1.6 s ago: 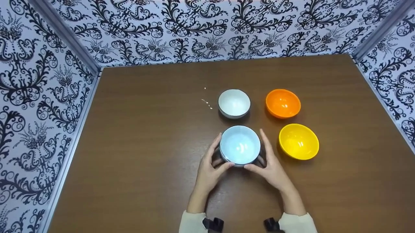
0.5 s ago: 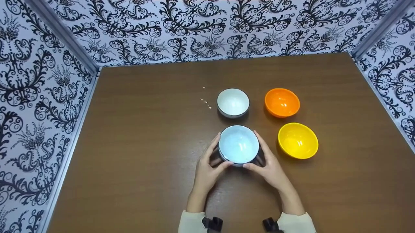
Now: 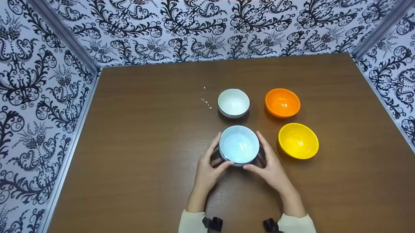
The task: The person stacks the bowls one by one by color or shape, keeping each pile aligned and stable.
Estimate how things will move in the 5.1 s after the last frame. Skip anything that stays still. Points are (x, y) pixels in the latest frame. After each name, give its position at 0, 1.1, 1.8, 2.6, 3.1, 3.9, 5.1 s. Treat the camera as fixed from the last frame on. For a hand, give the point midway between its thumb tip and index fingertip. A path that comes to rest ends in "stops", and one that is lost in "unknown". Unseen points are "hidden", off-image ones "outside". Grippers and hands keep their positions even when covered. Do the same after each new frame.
right hand: (253, 150) (325, 143) (320, 149) (314, 149) stops

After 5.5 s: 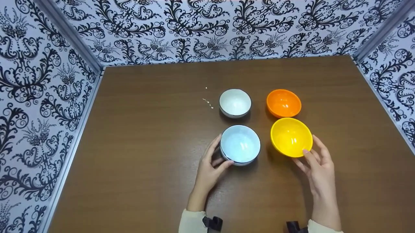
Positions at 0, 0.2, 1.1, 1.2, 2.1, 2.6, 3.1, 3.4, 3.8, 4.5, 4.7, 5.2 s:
yellow bowl: (292, 137) (288, 137) (274, 135) (272, 135) (255, 138) (248, 141) (244, 142) stops
right hand: (309, 144) (306, 144) (292, 141) (291, 141) (272, 139) (265, 140) (262, 140) stops

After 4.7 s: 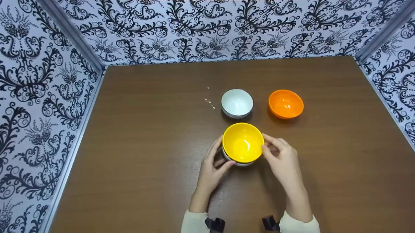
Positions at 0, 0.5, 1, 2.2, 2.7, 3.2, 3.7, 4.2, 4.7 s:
right hand: (263, 143) (263, 143) (263, 142) (263, 141) (264, 143) (266, 143) (272, 143) (275, 144) (280, 142)

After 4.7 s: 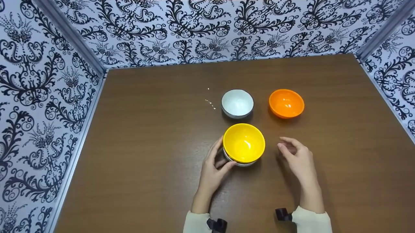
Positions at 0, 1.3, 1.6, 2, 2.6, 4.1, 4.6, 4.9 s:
orange bowl: (287, 104) (287, 104) (287, 104) (287, 104) (286, 104) (283, 106) (279, 109) (277, 111)
right hand: (281, 142) (297, 121) (299, 117) (297, 114) (297, 113) (296, 114) (292, 116) (290, 117)

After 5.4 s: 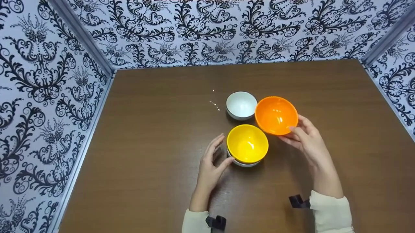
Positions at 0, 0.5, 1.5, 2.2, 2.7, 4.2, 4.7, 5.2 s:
orange bowl: (276, 116) (270, 118) (255, 128) (252, 132) (251, 135) (249, 140) stops
left hand: (231, 148) (235, 140) (241, 137) (238, 139) (238, 142) (237, 147) stops
right hand: (289, 122) (285, 123) (272, 129) (265, 140) (263, 143) (261, 148) stops

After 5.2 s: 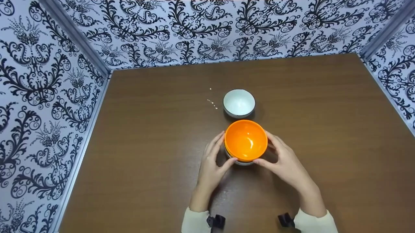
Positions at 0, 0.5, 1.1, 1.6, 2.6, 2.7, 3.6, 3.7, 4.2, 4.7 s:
right hand: (259, 147) (259, 147) (262, 146) (261, 146) (262, 146) (263, 146) (269, 140) (270, 139) (269, 128) (267, 115)

